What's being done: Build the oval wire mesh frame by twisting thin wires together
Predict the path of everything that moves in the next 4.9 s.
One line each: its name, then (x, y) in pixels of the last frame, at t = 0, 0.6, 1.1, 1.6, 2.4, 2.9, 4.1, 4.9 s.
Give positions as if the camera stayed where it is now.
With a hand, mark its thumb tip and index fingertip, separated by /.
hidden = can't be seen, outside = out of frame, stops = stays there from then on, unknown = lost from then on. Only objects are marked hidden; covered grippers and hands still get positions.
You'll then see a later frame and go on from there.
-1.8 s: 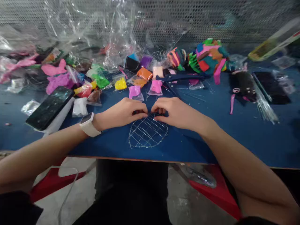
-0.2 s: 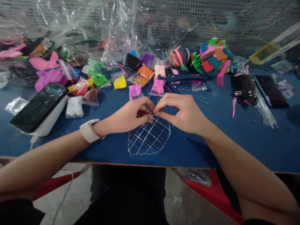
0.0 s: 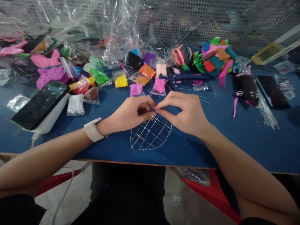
right hand: (156, 108)/(156, 112) (157, 110)/(156, 112) (152, 113)/(156, 110) (159, 117)/(158, 119) (152, 115)/(156, 107) (152, 114)/(153, 105) (151, 120)/(158, 119) (154, 123)/(159, 111)

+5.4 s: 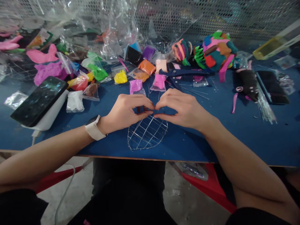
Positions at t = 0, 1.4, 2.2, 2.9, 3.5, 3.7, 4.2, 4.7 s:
right hand: (154, 116)/(155, 113) (155, 103)/(154, 102) (155, 103)/(155, 101) (153, 106)/(157, 98) (156, 108)/(153, 105) (157, 106)/(154, 106) (152, 107)/(153, 112) (156, 106)/(156, 110)

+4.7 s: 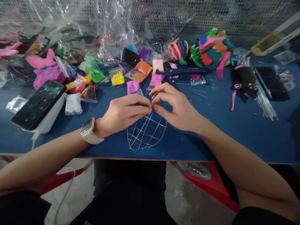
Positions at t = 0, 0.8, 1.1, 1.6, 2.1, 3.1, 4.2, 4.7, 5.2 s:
oval wire mesh frame: (147, 129) (148, 135) (147, 134) (148, 133) (147, 132) (145, 130) (149, 139) (147, 130) (141, 115)
left hand: (148, 110)/(150, 114) (151, 119)/(154, 121) (150, 117)/(153, 119) (149, 117)/(151, 119) (148, 114)/(151, 117) (148, 112)/(151, 115) (152, 119)/(154, 122) (146, 107)/(147, 111) (138, 98)/(140, 100)
right hand: (152, 106)/(153, 110) (154, 117)/(155, 121) (152, 125)/(155, 119) (154, 116)/(157, 115) (153, 111)/(154, 107) (152, 109)/(149, 111) (153, 117)/(154, 122) (153, 100)/(154, 103) (139, 136)/(135, 133)

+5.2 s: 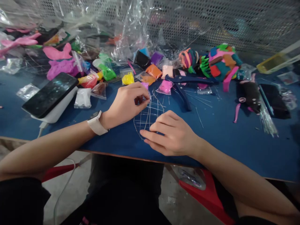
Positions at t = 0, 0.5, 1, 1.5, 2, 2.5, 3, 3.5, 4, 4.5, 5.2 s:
oval wire mesh frame: (149, 117) (147, 110) (146, 109) (146, 109) (146, 108) (148, 108) (144, 105) (150, 96) (150, 97) (154, 106) (154, 105)
left hand: (147, 99)/(149, 102) (137, 96)/(139, 97) (135, 95)/(139, 96) (134, 95)/(139, 96) (135, 95)/(139, 96) (134, 96)/(135, 94) (132, 90)/(136, 91) (145, 85)/(136, 93) (150, 100)/(153, 91) (150, 104)/(160, 105) (153, 115)/(157, 120)
right hand: (145, 136)/(142, 133) (148, 128)/(146, 127) (148, 124)/(146, 124) (145, 127)/(149, 126) (148, 127)/(146, 131) (153, 126)/(151, 128) (154, 119)/(150, 125) (170, 105)/(169, 115) (168, 106)/(165, 113) (160, 124)/(159, 108) (164, 117)/(164, 123)

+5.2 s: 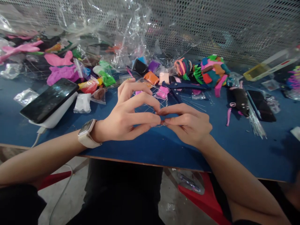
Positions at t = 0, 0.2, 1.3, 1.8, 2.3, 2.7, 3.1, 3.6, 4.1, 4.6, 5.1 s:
oval wire mesh frame: (152, 109) (152, 109) (157, 111) (161, 108) (158, 105) (162, 102) (160, 103) (158, 104) (158, 105) (162, 102) (169, 99)
left hand: (152, 119)/(156, 124) (154, 121)/(158, 124) (156, 126)/(163, 133) (159, 125)/(163, 128) (157, 124)/(161, 123) (156, 128)/(163, 121) (157, 129)/(165, 119) (148, 114)/(156, 118) (150, 119)/(159, 124) (151, 120)/(159, 124) (154, 121)/(159, 124)
right hand: (162, 121)/(162, 127) (163, 121)/(162, 128) (165, 134)/(171, 116) (158, 129)/(167, 120) (161, 121)/(170, 120) (161, 125)/(163, 132) (161, 124)/(163, 129) (160, 123)/(159, 125) (159, 124)/(158, 127) (161, 122)/(161, 125) (162, 121)/(161, 126)

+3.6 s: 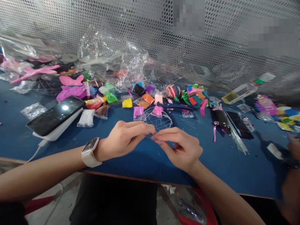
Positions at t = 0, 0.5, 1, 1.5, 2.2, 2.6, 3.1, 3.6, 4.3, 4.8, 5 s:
oval wire mesh frame: (155, 122) (154, 122) (158, 121) (163, 119) (161, 120) (155, 110) (159, 104) (155, 106) (153, 108) (152, 108) (150, 108)
left hand: (147, 130)/(153, 133) (148, 134)/(155, 138) (149, 135)/(155, 138) (152, 136)/(155, 138) (152, 135)/(155, 137) (148, 130)/(152, 132) (148, 128)/(149, 133) stops
right hand: (156, 138)/(155, 139) (156, 138)/(155, 141) (157, 137)/(158, 139) (158, 136)/(158, 140) (160, 137)/(157, 137) (154, 139)/(154, 133) (158, 132)/(158, 127) (152, 132)/(150, 134) (150, 131)/(149, 129) (153, 130)/(152, 132) (153, 129)/(152, 132)

